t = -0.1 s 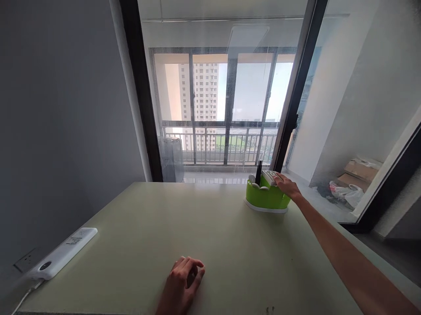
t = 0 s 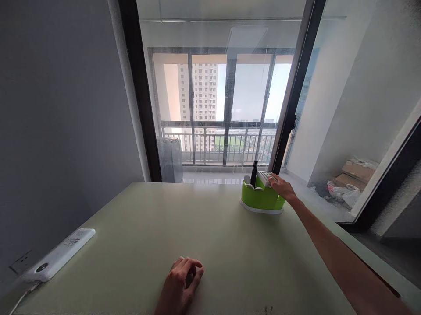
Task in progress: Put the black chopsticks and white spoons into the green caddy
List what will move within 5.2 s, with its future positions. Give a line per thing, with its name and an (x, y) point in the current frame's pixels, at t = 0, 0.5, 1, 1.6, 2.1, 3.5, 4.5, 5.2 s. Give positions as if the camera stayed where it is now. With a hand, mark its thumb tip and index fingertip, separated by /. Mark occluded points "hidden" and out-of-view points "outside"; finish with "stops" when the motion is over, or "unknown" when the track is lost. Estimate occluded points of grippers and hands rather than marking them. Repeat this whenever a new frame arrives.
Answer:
green utensil caddy: (262, 196) (232, 208) (221, 216) stops
bunch of white spoons: (251, 184) (251, 184) (251, 184) (251, 184) (251, 184) (251, 184) (206, 201) (206, 195)
pair of black chopsticks: (254, 175) (254, 175) (254, 175) (254, 175) (207, 185) (124, 244) (146, 233) (146, 233)
pair of black chopsticks: (254, 175) (254, 175) (254, 175) (254, 175) (207, 185) (121, 246) (129, 247) (129, 247)
pair of black chopsticks: (254, 175) (254, 175) (254, 175) (254, 175) (207, 185) (125, 246) (132, 246) (132, 246)
left hand: (203, 268)/(203, 271) (202, 268)/(202, 271) (202, 269)/(203, 272) (198, 186)/(195, 185) (211, 171)/(209, 174) (147, 219)/(139, 212) (210, 204)/(211, 197) (211, 193)/(208, 194)
right hand: (269, 177)/(271, 174) (235, 186)/(239, 181) (226, 190)/(228, 184) (251, 210)/(248, 212) stops

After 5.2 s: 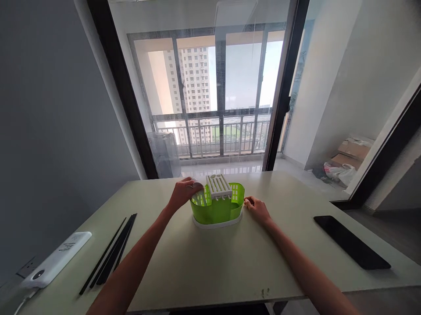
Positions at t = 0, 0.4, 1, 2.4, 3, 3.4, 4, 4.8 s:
green utensil caddy: (218, 207) (218, 207) (218, 207) (217, 201) (169, 187) (150, 190) stops
bunch of white spoons: (197, 189) (176, 208) (146, 236) (149, 228) stops

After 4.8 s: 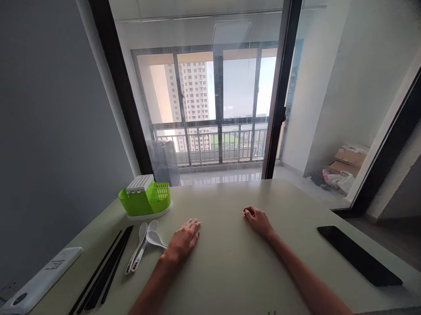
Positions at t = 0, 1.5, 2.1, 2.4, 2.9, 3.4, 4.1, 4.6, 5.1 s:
pair of black chopsticks: (99, 269) (99, 269) (99, 269) (109, 257) (112, 257) (114, 237) (207, 239) (199, 254) (199, 254)
pair of black chopsticks: (107, 268) (107, 268) (107, 268) (112, 263) (113, 257) (116, 237) (208, 239) (205, 256) (205, 256)
pair of black chopsticks: (114, 266) (114, 266) (114, 266) (116, 263) (115, 257) (117, 237) (209, 239) (209, 255) (209, 255)
left hand: (198, 233)/(201, 225) (199, 234)/(202, 225) (177, 223)/(177, 216) (122, 248)/(103, 254) (116, 268)/(105, 275) (125, 246)/(124, 252) (202, 255)/(202, 250) (188, 236)/(183, 243) (151, 250)/(136, 251)

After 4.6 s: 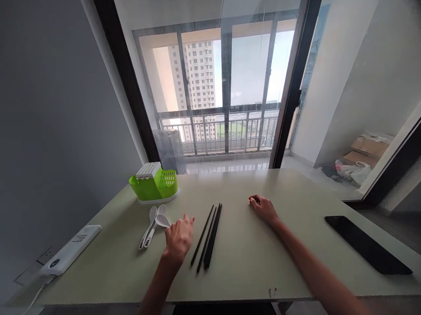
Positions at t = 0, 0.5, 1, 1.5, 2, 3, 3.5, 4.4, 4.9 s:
green utensil caddy: (154, 186) (154, 186) (154, 186) (154, 186) (154, 186) (157, 186) (209, 183) (224, 186) (224, 186)
bunch of white spoons: (153, 225) (158, 222) (166, 215) (232, 216) (242, 225) (239, 237) stops
left hand: (193, 219)/(189, 225) (159, 230)/(146, 230) (162, 224)/(162, 227) (228, 231)/(229, 221) (240, 238)/(239, 229) (158, 173)/(153, 170) (221, 177)/(218, 169) (215, 184)/(216, 176) (211, 225)/(205, 222)

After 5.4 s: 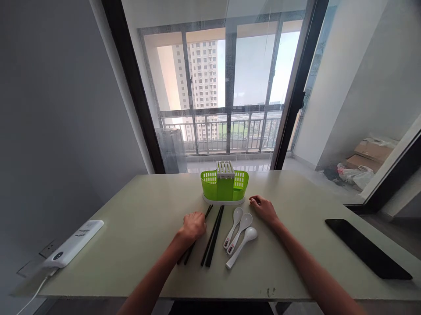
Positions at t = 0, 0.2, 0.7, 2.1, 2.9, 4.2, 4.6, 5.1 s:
pair of black chopsticks: (195, 234) (196, 234) (204, 203) (197, 191) (213, 168) stops
pair of black chopsticks: (210, 238) (210, 238) (210, 238) (210, 238) (210, 238) (206, 238) (200, 236) (206, 194)
left hand: (206, 222)/(205, 224) (206, 222)/(202, 226) (203, 194)/(205, 198) (187, 184)/(186, 185) (218, 165)/(214, 163) (216, 226)/(207, 227) (205, 227)/(204, 226) (210, 194)/(209, 192)
right hand: (252, 200)/(249, 200) (252, 200)/(249, 200) (245, 194)/(241, 196) (230, 209)/(223, 205) (232, 209)/(226, 208) (236, 204)/(232, 206) (235, 204)/(232, 206) (234, 206)/(229, 207)

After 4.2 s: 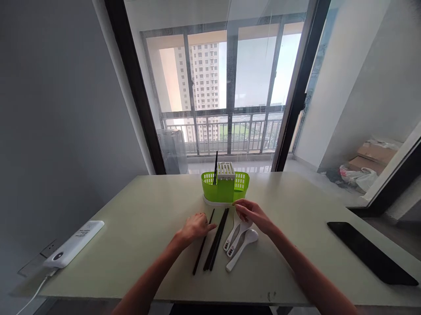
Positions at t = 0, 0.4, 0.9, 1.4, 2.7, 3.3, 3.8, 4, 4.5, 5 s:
pair of black chopsticks: (206, 240) (199, 238) (207, 196) (207, 199) (203, 162) (212, 168) stops
pair of black chopsticks: (218, 239) (218, 239) (218, 239) (218, 239) (218, 239) (218, 239) (218, 239) (218, 239) (191, 220) (201, 203)
left hand: (216, 228)/(207, 228) (205, 228)/(205, 227) (210, 195)/(209, 194) (208, 198)/(207, 195) (207, 158)/(204, 157) (216, 169)/(213, 169) (190, 173)/(194, 179) (218, 210)/(211, 213) (202, 219)/(204, 220) (202, 192)/(203, 191)
right hand: (237, 205)/(233, 207) (236, 206)/(233, 208) (235, 208)/(229, 208) (231, 211)/(224, 212) (236, 205)/(231, 206) (236, 207)/(231, 207) (240, 200)/(236, 205) (243, 198)/(239, 204) (242, 200)/(239, 206) (236, 204)/(234, 208)

